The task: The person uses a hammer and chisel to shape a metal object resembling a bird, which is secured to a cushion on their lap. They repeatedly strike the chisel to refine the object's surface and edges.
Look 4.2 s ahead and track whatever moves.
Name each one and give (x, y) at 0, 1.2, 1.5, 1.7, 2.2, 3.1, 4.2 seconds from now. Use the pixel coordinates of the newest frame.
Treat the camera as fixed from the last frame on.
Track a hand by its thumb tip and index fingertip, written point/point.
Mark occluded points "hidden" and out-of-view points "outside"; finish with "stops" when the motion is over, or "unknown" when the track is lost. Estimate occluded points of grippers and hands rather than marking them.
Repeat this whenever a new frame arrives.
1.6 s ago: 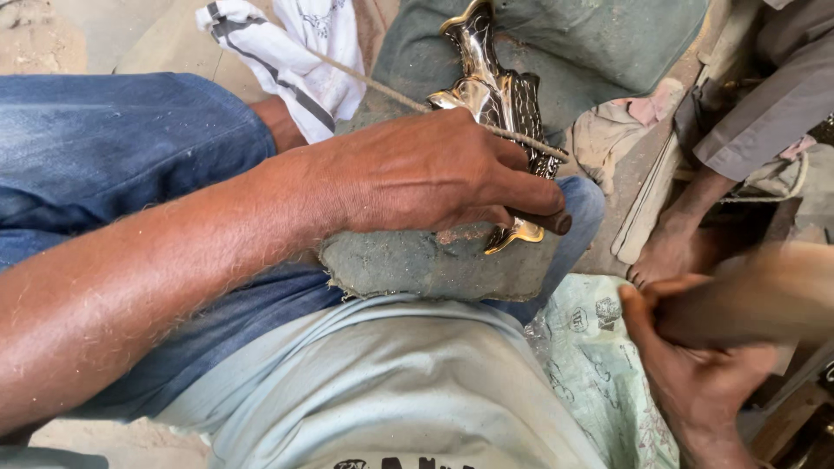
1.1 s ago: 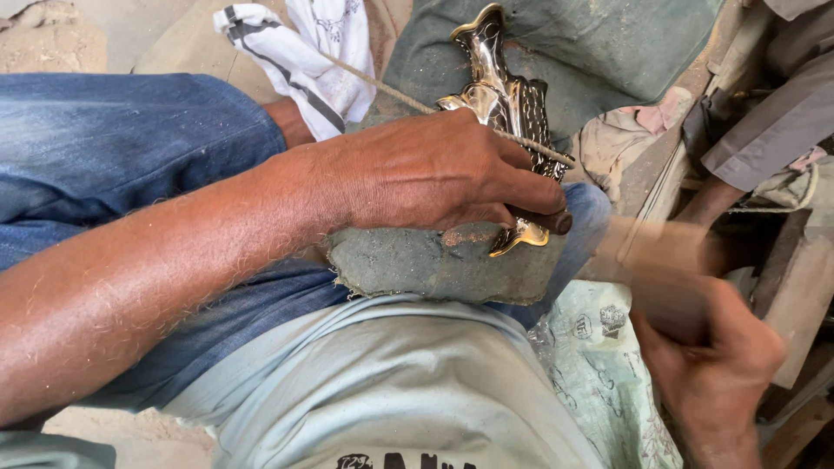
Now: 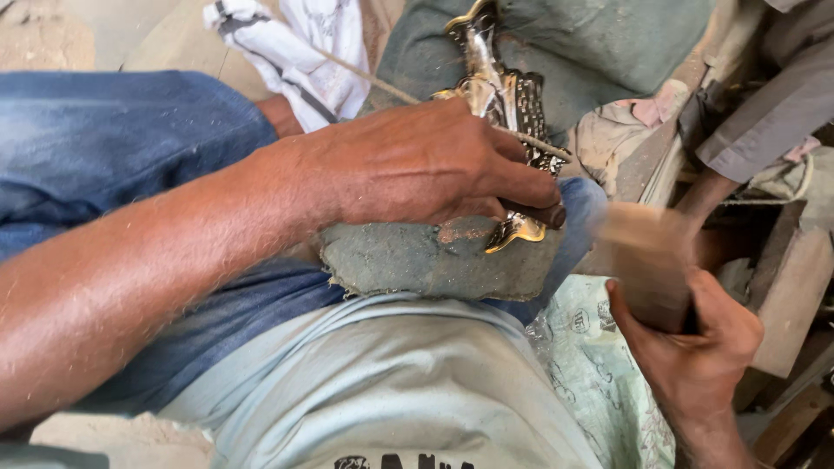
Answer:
small dark metal chisel: (537, 212) (514, 184) (418, 76) (406, 53) (537, 177) (552, 212) (564, 217)
wooden mallet stick: (649, 267) (753, 256) (705, 243) (592, 227) (664, 249) (623, 254) (636, 245)
left hand: (495, 231)/(557, 203) (478, 204)/(509, 163) (453, 107)/(454, 52) (436, 97)/(423, 64) (525, 204)/(558, 150) (523, 231)/(558, 193) (536, 231)/(574, 197)
right hand: (624, 288)/(646, 282) (625, 239)/(657, 231) (633, 233)/(659, 233) (556, 234)/(568, 225) (613, 264)/(653, 231) (639, 282)/(664, 256) (638, 277)/(658, 258)

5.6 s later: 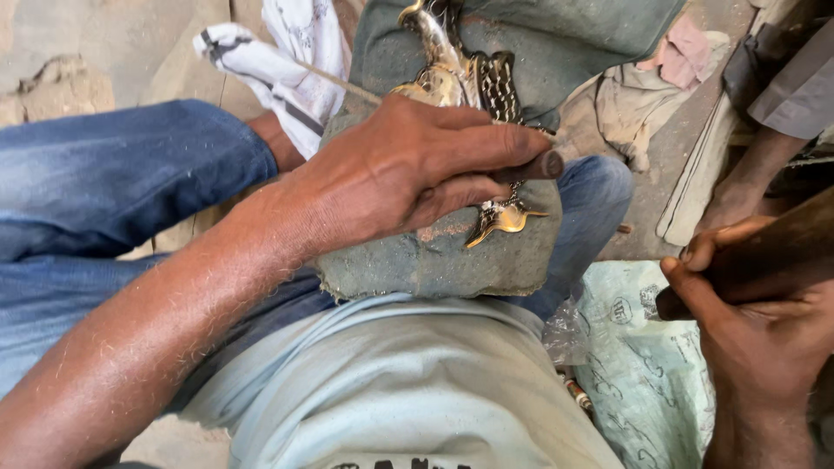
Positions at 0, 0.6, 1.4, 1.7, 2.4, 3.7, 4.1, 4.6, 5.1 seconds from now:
small dark metal chisel: (529, 168) (536, 173) (537, 186) (542, 187) (519, 196) (525, 196) (523, 192) stops
wooden mallet stick: (769, 261) (650, 222) (648, 222) (769, 253) (717, 232) (691, 238) (658, 231) (661, 227) (748, 218)
left hand: (510, 199)/(544, 141) (508, 211)/(548, 162) (500, 209)/(550, 175) (503, 217)/(551, 169) (484, 216)/(529, 178) (493, 218)/(540, 178) (487, 217)/(531, 172) (482, 213)/(525, 171) (476, 210)/(519, 168)
right hand: (672, 263)/(709, 244) (676, 259)/(700, 245) (666, 264)/(689, 242) (667, 257)/(694, 241) (687, 257)/(720, 253) (678, 263)/(688, 253) (675, 245)/(694, 253) (677, 244)/(712, 247) (674, 236)/(702, 236)

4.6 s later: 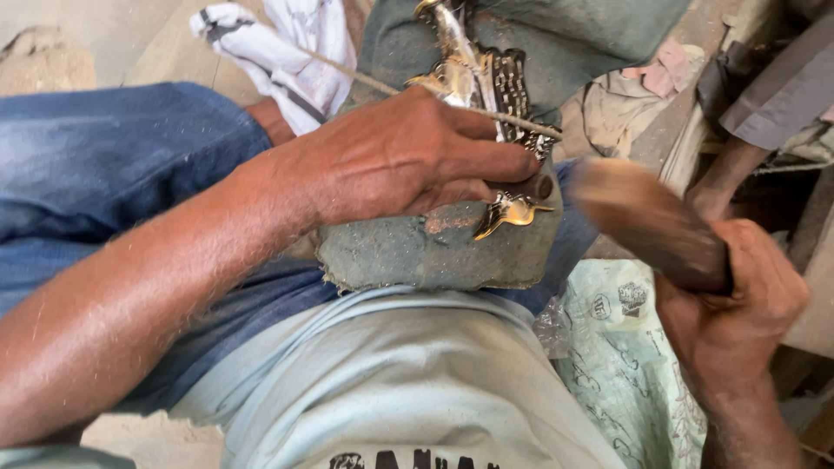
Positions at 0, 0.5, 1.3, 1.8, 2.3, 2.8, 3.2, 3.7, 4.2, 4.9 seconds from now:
wooden mallet stick: (652, 227) (732, 219) (727, 218) (636, 215) (752, 213) (639, 209) (640, 210) (759, 232) (690, 208) (722, 217)
left hand: (494, 208)/(537, 169) (488, 205)/(531, 166) (490, 206)/(541, 165) (490, 207)/(541, 161) (495, 205)/(545, 161) (494, 205)/(541, 161) (493, 206)/(545, 160) (487, 204)/(544, 165) (481, 199)/(538, 161) (557, 232)/(561, 214)
right hand: (666, 243)/(698, 246) (664, 235)/(690, 236) (662, 242)/(691, 248) (661, 240)/(684, 233) (659, 231)/(677, 230) (671, 235)/(688, 227) (666, 233)/(684, 235) (651, 232)/(674, 231) (656, 240)/(681, 241) (578, 222)/(614, 204)

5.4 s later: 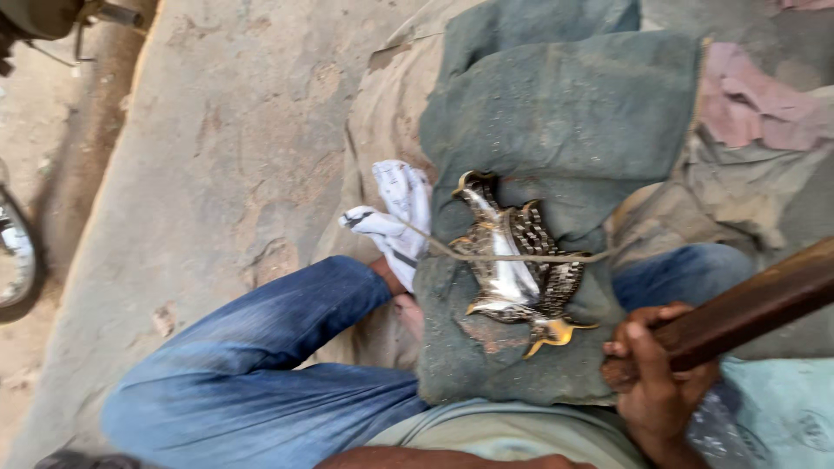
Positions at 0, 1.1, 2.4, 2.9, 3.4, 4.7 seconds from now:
small dark metal chisel: hidden hidden (485, 305) (501, 306) (505, 316) hidden
wooden mallet stick: (736, 313) outside (729, 209) (596, 273) (576, 287) (649, 314)
left hand: (454, 226)/(455, 220) outside (516, 319)/(485, 298) (523, 324)/(496, 290) (522, 329)/(498, 308) (525, 338)/(517, 311)
right hand: (636, 333)/(669, 311) (646, 355)/(664, 343) (706, 308)/(712, 264) (780, 312)/(710, 258) (758, 346)/(690, 272) (792, 360)/(762, 309)

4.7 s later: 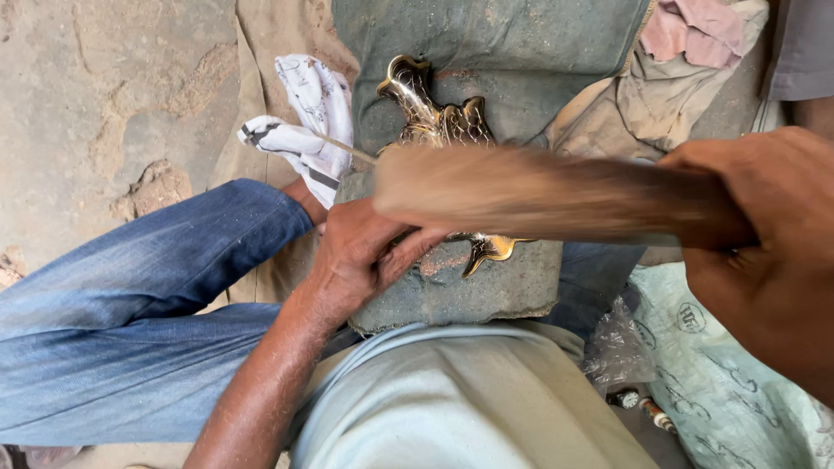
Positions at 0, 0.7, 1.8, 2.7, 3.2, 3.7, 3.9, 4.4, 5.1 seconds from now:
small dark metal chisel: hidden (448, 214) (400, 184) (420, 182) (393, 184) (509, 212) (512, 220) (515, 231) (515, 224)
wooden mallet stick: (573, 198) (640, 189) (799, 178) (762, 66) (593, 59) (730, 254) (696, 299) (653, 299) (673, 299)
left hand: (447, 235)/(440, 204) (451, 237)/(449, 206) (432, 206)/(410, 179) (441, 208)/(419, 175) (432, 198)/(408, 182) (486, 242)/(534, 196) (488, 253)/(553, 216) (483, 253)/(544, 223) (488, 252)/(546, 212)
right hand: (697, 229)/(683, 177) (712, 234)/(702, 204) (733, 185)/(740, 165) (682, 100)/(683, 68) (720, 125)/(726, 108) (584, 326)/(609, 303) (583, 352)/(611, 330) (605, 343)/(644, 324) (623, 340)/(655, 323)

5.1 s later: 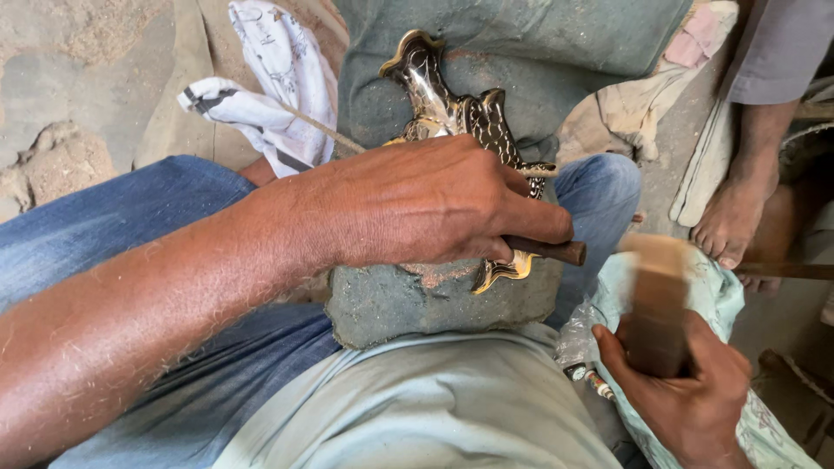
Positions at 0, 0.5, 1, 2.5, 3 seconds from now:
small dark metal chisel: (542, 248) (547, 244) (549, 247) (552, 240) (554, 275)
wooden mallet stick: (655, 307) (744, 318) (739, 327) (738, 357) (730, 354)
left hand: (510, 276)/(577, 237) (511, 273)/(567, 233) (516, 273)/(568, 232) (531, 276)/(580, 225) (520, 276)/(572, 263)
right hand: (605, 344)/(638, 330) (617, 318)/(638, 326) (622, 326)/(648, 316) (654, 317)/(692, 312) (619, 319)/(641, 317)

